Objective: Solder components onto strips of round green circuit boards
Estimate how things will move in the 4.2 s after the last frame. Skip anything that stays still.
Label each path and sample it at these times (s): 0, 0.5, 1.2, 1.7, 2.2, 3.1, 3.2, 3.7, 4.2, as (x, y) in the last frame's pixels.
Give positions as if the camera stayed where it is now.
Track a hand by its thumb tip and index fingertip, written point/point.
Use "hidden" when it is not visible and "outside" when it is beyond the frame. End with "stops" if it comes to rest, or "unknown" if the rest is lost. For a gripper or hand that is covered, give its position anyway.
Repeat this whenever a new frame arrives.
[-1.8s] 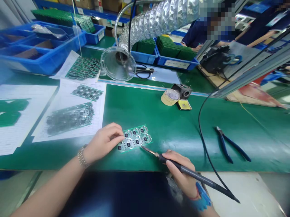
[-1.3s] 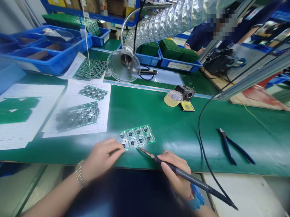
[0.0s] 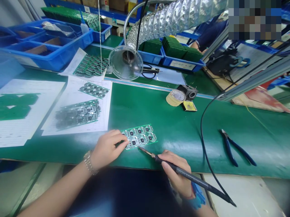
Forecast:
black soldering iron: (182, 172) (179, 171) (180, 174) (171, 174) (170, 174) (168, 173) (168, 172) (175, 172) (198, 152)
thin solder wire: (132, 143) (132, 144) (122, 140) (121, 150) (122, 150) (122, 150) (122, 150) (117, 145) (135, 126)
left hand: (127, 142)/(127, 144) (128, 143)/(128, 146) (117, 141)/(118, 144) (115, 149)/(117, 151) (117, 149)/(118, 151) (117, 149)/(118, 151) (117, 149)/(119, 151) (112, 145)/(116, 146) (131, 126)/(130, 128)
right hand: (163, 162)/(158, 159) (160, 162)/(155, 159) (161, 164)/(156, 161) (153, 165)/(147, 163) (152, 164)/(146, 162) (150, 163)/(144, 161) (149, 163)/(144, 161) (158, 162)/(153, 159) (180, 143)/(177, 140)

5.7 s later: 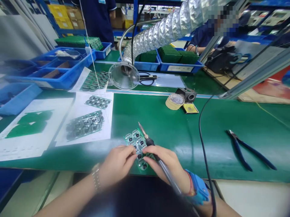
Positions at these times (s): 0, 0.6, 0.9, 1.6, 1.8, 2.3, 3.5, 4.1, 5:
black soldering iron: (162, 165) (171, 155) (167, 151) (163, 148) (163, 148) (163, 147) (168, 154) (174, 164) (172, 163)
thin solder wire: hidden (128, 129) (127, 132) (127, 133) (127, 133) (128, 133) (124, 120) (131, 140) (133, 142)
left hand: (136, 156)/(134, 161) (123, 127)/(122, 130) (123, 130)/(122, 133) (123, 131)/(123, 134) (124, 131)/(123, 134) (125, 132)/(124, 135) (120, 123)/(120, 125) (127, 138)/(128, 141) (130, 140)/(130, 143)
right hand: (148, 156)/(144, 150) (157, 147)/(153, 141) (152, 146)/(146, 142) (149, 144)/(144, 141) (148, 144)/(143, 141) (150, 144)/(144, 141) (155, 149)/(148, 146) (158, 158)/(153, 154) (156, 156)/(152, 151)

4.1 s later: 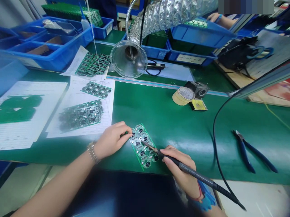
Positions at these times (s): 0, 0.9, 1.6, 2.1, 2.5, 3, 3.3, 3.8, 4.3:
black soldering iron: (185, 168) (182, 165) (183, 166) (186, 167) (199, 184) (198, 185) (195, 182) (193, 180) (198, 181)
thin solder wire: (135, 136) (136, 138) (138, 140) (137, 135) (139, 140) (140, 147) (140, 147) (141, 148) (142, 150)
left hand: (131, 134)/(131, 137) (133, 136)/(132, 139) (134, 138)/(133, 141) (133, 135)/(136, 136) (133, 159)/(133, 161) (135, 145)/(136, 146) (134, 145)/(136, 146) (136, 145)/(137, 147) (136, 149)/(138, 151)
right hand: (165, 158)/(160, 153) (163, 156)/(159, 150) (164, 157)/(160, 153) (166, 157)/(161, 153) (179, 173)/(174, 168) (175, 171)/(169, 167) (173, 170)/(167, 165) (172, 168)/(166, 164) (175, 170)/(170, 166)

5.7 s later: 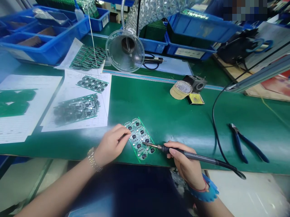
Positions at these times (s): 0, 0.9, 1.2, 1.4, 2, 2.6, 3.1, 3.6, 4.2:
black soldering iron: (190, 156) (203, 180) (205, 186) (201, 184) (198, 182) (202, 181) (201, 181) (205, 178) (214, 114)
thin solder wire: (133, 134) (137, 148) (141, 151) (141, 152) (143, 151) (143, 152) (144, 154) (133, 137) hidden
left hand: (129, 134)/(132, 137) (130, 147)/(132, 147) (135, 150)/(136, 151) (136, 150)/(137, 151) (137, 150)/(137, 152) (138, 152)/(138, 154) (140, 152)/(139, 154) (129, 138)/(131, 137) (131, 161)/(133, 161)
right hand: (169, 149)/(165, 146) (184, 173)/(177, 168) (183, 176)/(175, 172) (178, 173)/(172, 169) (176, 171)/(169, 167) (180, 172)/(174, 168) (178, 171)/(172, 168) (184, 171)/(178, 166) (199, 103)/(198, 97)

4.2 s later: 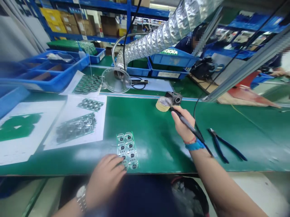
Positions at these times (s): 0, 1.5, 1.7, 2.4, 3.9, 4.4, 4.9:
black soldering iron: (185, 121) (183, 122) (183, 123) (182, 123) (172, 141) (162, 175) (173, 177)
strip of round green circuit boards: (127, 151) (67, 94) (85, 103) (88, 104) stops
strip of round green circuit boards: (77, 127) (77, 127) (77, 127) (81, 125) (141, 147) stops
left hand: (123, 168)/(126, 169) (63, 97)/(64, 96) (76, 96)/(76, 96) (79, 133)/(81, 120) (112, 139)/(112, 141) (135, 160)/(138, 157) (132, 153)/(136, 149)
right hand: (173, 114)/(172, 109) (172, 115)/(173, 109) (172, 116)/(172, 111) (170, 117)/(170, 111) (161, 135)/(159, 131) (149, 168)/(147, 159) (157, 168)/(156, 164)

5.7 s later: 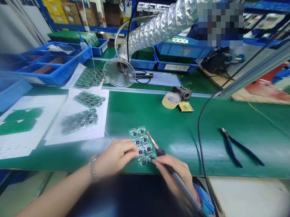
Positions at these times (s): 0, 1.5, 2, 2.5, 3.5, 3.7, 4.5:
black soldering iron: (174, 174) (167, 147) (166, 146) (166, 145) (167, 146) (168, 146) (178, 166)
thin solder wire: (108, 135) (133, 127) (134, 128) (134, 128) (136, 131) (136, 128) (136, 135)
left hand: (137, 150)/(135, 156) (128, 125)/(127, 126) (129, 125)/(128, 127) (130, 126)/(129, 128) (132, 128)/(131, 131) (132, 125)/(132, 127) (131, 131)/(131, 133)
right hand: (159, 164)/(156, 162) (153, 142)/(149, 137) (153, 141)/(149, 137) (154, 141)/(149, 137) (154, 142)/(149, 138) (155, 142)/(151, 138) (164, 159)/(159, 153)

